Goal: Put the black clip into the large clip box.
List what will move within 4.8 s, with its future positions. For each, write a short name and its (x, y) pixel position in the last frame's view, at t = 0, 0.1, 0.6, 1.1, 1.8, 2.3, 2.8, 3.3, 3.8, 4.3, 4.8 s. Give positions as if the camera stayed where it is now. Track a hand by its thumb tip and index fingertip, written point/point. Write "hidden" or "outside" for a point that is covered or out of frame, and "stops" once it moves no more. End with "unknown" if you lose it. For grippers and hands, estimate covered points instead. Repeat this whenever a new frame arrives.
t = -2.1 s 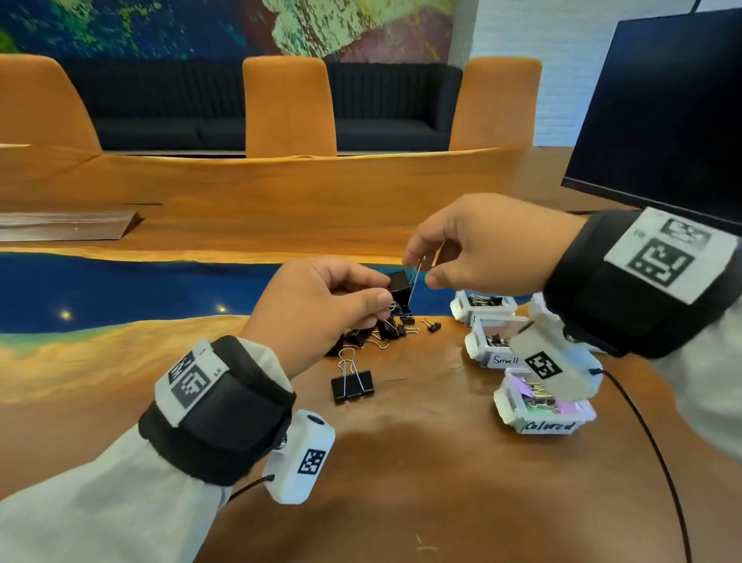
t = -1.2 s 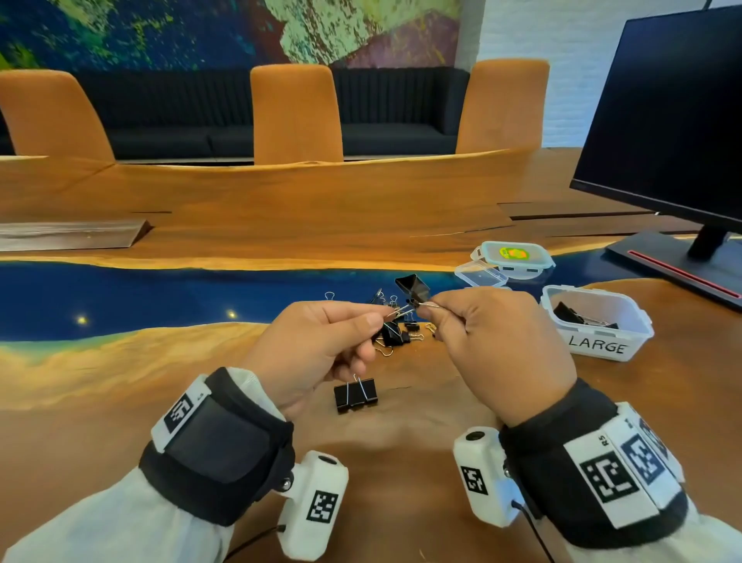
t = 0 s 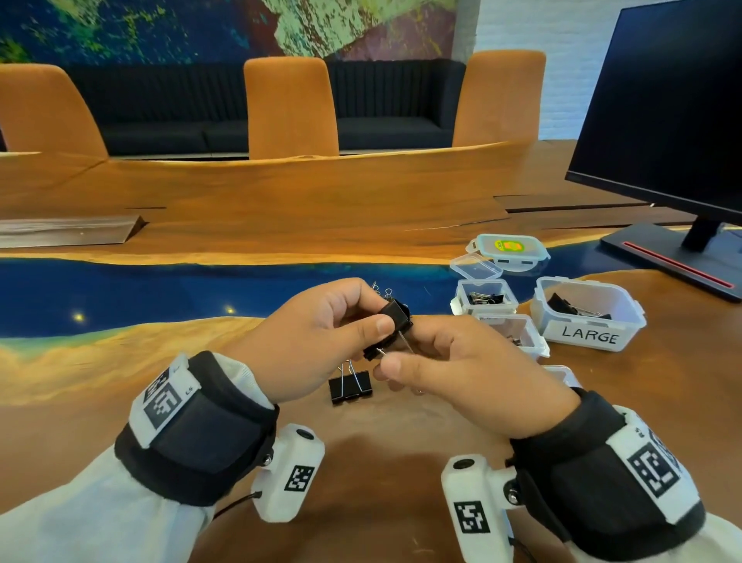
white plastic box labelled LARGE: (588, 315) (588, 315) (588, 315) (582, 315) (526, 317) (461, 363) (453, 367) (436, 394) (439, 398) (453, 387) (433, 394)
large black binder clip: (390, 325) (389, 324) (387, 322) (372, 312) (398, 294) (427, 339) (426, 378) hidden hidden hidden hidden
left hand: (392, 321)/(394, 324) (389, 320)/(389, 322) (388, 356)/(400, 295) (386, 331)/(377, 279) (415, 322)/(405, 260) (455, 374)/(435, 307) (434, 324)/(452, 321) (412, 383)/(425, 348) (436, 369)/(422, 361) (441, 351)/(406, 361) (423, 327)/(409, 345)
right hand: (383, 354)/(376, 361) (392, 354)/(383, 356) (445, 316)/(441, 322) (603, 348)/(581, 275) (531, 375)/(538, 238) (449, 418)/(474, 262) (428, 419)/(464, 266) (429, 445)/(438, 276) (434, 449)/(445, 280) (442, 441)/(454, 267) (447, 452)/(421, 323)

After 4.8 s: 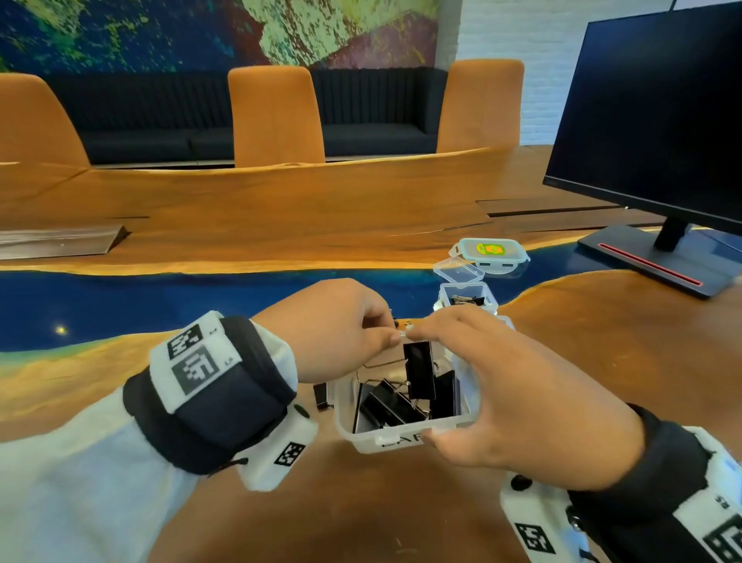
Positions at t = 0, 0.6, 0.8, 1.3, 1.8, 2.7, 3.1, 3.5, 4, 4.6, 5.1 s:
white plastic box labelled LARGE: (406, 395) (479, 308) (531, 264) (547, 313) (550, 315) (550, 315) (550, 315) (550, 315) (550, 315) (550, 315) (553, 305)
large black binder clip: (321, 396) (321, 396) (321, 396) (321, 396) (344, 406) (410, 354) (405, 340) (399, 342) (395, 335) (350, 318) (350, 300)
left hand: (402, 331)/(388, 348) (392, 290)/(391, 272) (384, 309)/(384, 302) (340, 354)/(344, 332) (352, 370)/(347, 381) (391, 371)/(397, 369) (408, 379)/(387, 281) (406, 381)/(389, 294) (394, 377)/(387, 306) (338, 324)/(333, 303) (334, 306)/(322, 309)
right hand: (424, 451)/(398, 326) (503, 358)/(480, 251) (558, 303)/(535, 214) (571, 333)/(540, 271) (473, 341)/(453, 271) (407, 373)/(403, 367) (416, 359)/(411, 335) (417, 374)/(408, 329) (415, 364)/(413, 316) (554, 292)/(534, 236) (557, 334)/(557, 271)

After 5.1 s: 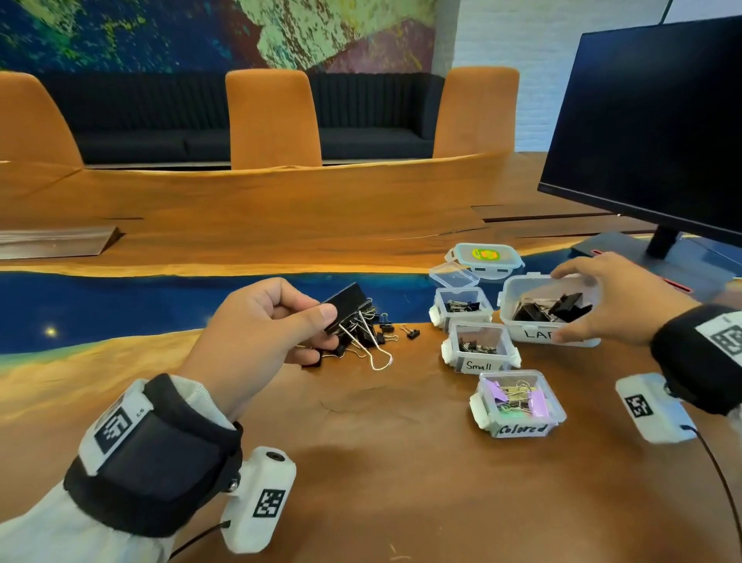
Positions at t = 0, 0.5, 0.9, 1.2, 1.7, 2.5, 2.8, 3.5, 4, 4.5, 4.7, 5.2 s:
white plastic box labelled LARGE: (547, 311) (452, 319) (406, 340) (403, 337) (395, 360) (544, 311) stops
large black binder clip: (347, 306) (382, 271) (384, 298) (366, 309) (361, 328) hidden hidden hidden hidden hidden hidden hidden
large black binder clip: hidden hidden hidden hidden hidden hidden (313, 354) (307, 354) (373, 355) (371, 311) (390, 344) (400, 344)
left hand: (330, 310)/(318, 313) (364, 273)/(352, 291) (369, 300)/(354, 314) (366, 314)/(348, 321) (389, 336)/(381, 313) (352, 323)/(349, 314) (333, 320)/(328, 316) (316, 375)/(312, 346) (382, 388)/(386, 337) (383, 349)/(380, 291) (399, 378)/(405, 310) (406, 356)/(403, 301)
right hand: (552, 339)/(551, 277) (437, 383)/(468, 311) (383, 405)/(430, 299) (384, 400)/(431, 298) (386, 426)/(413, 314) (560, 326)/(538, 270) (536, 309)/(520, 259) (407, 357)/(396, 299) (413, 339)/(413, 379) (416, 329)/(403, 355) (404, 325)/(393, 365) (389, 367)/(398, 365)

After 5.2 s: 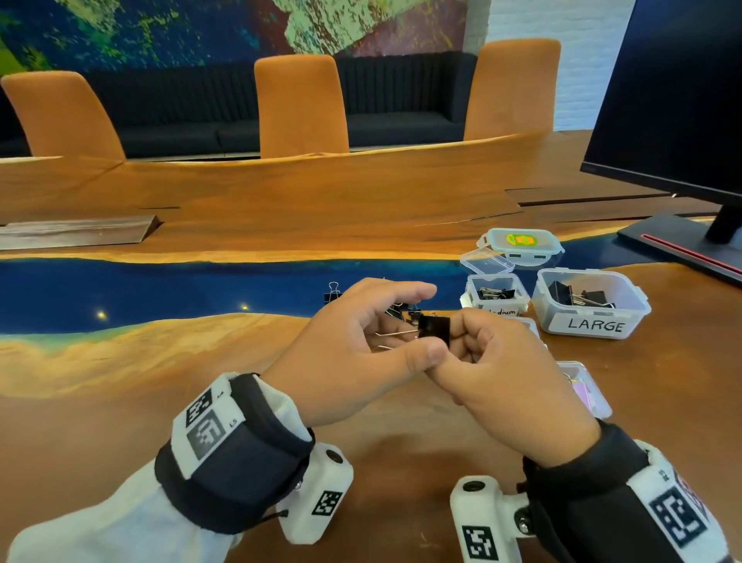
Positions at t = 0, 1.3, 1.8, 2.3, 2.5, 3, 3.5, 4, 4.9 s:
white plastic box labelled LARGE: (590, 304) (591, 306) (509, 306) (448, 360) (452, 368) (452, 379) (478, 337) (595, 285) (586, 306)
large black binder clip: (432, 330) (410, 306) (459, 262) (489, 354) (488, 364) (494, 382) hidden hidden hidden
left hand: (439, 342)/(435, 286) (354, 302)/(356, 287) (407, 295)/(396, 273) (436, 344)/(432, 332) (448, 359)/(452, 335) (448, 357)/(421, 311) (405, 280)/(387, 275) (377, 305)/(384, 300) (381, 340)/(373, 301)
right hand: (421, 353)/(429, 352) (614, 334)/(607, 266) (532, 362)/(521, 244) (466, 416)/(450, 257) (469, 429)/(450, 302) (478, 445)/(468, 367) (503, 396)/(494, 313) (621, 309)/(603, 242) (484, 299)/(476, 262)

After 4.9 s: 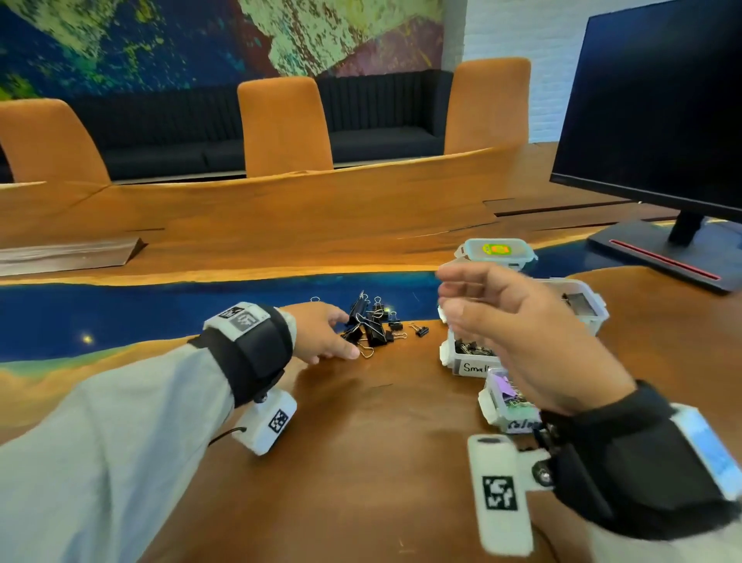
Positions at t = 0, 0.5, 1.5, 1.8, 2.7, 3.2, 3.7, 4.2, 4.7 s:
white plastic box labelled LARGE: (576, 304) (576, 304) (576, 304) (576, 304) (576, 304) (576, 304) (576, 304) (550, 312) (537, 293)
large black binder clip: (351, 333) (352, 365) (353, 332) (367, 335) (353, 361) (354, 360) (355, 337) (349, 340) (363, 329)
left hand: (360, 352)/(353, 314) (350, 368)/(339, 362) (355, 344)/(339, 339) (357, 352)/(344, 338) (354, 317)/(371, 337) (341, 314)/(364, 333) (343, 329)/(355, 331) (339, 328)/(354, 331) (346, 313)/(348, 303)
right hand: (441, 309)/(437, 274) (389, 354)/(383, 338) (389, 331)/(390, 315) (386, 326)/(395, 309) (370, 369)/(372, 333) (372, 371)/(372, 339) (445, 261)/(445, 233) (574, 341)/(557, 273) (556, 336)/(544, 289)

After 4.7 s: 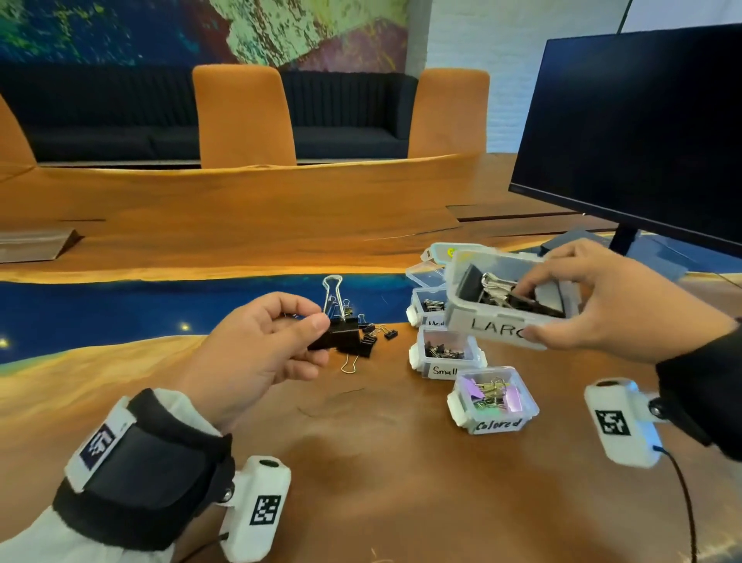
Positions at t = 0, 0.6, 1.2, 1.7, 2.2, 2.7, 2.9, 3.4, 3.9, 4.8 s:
white plastic box labelled LARGE: (508, 300) (379, 414) (383, 414) (503, 295) (522, 317) stops
large black binder clip: (336, 334) (337, 416) (360, 400) (484, 278) (511, 303) (506, 301) (510, 291) (542, 318) hidden hidden
left hand: (322, 318)/(321, 308) (359, 372)/(368, 365) (382, 414)/(392, 344) (304, 340)/(313, 321) (289, 326)/(301, 322) (297, 339)/(311, 336) (304, 344)/(311, 338) (300, 344)/(316, 340) (305, 340)/(313, 334) (290, 334)/(303, 333)
right hand: (524, 341)/(514, 296) (407, 468)/(394, 352) (404, 467)/(392, 352) (519, 325)/(510, 245) (554, 339)/(529, 283) (513, 312)/(501, 294) (514, 291)/(520, 280) (535, 310)/(547, 303) (517, 320)/(535, 300) (337, 351)/(334, 335)

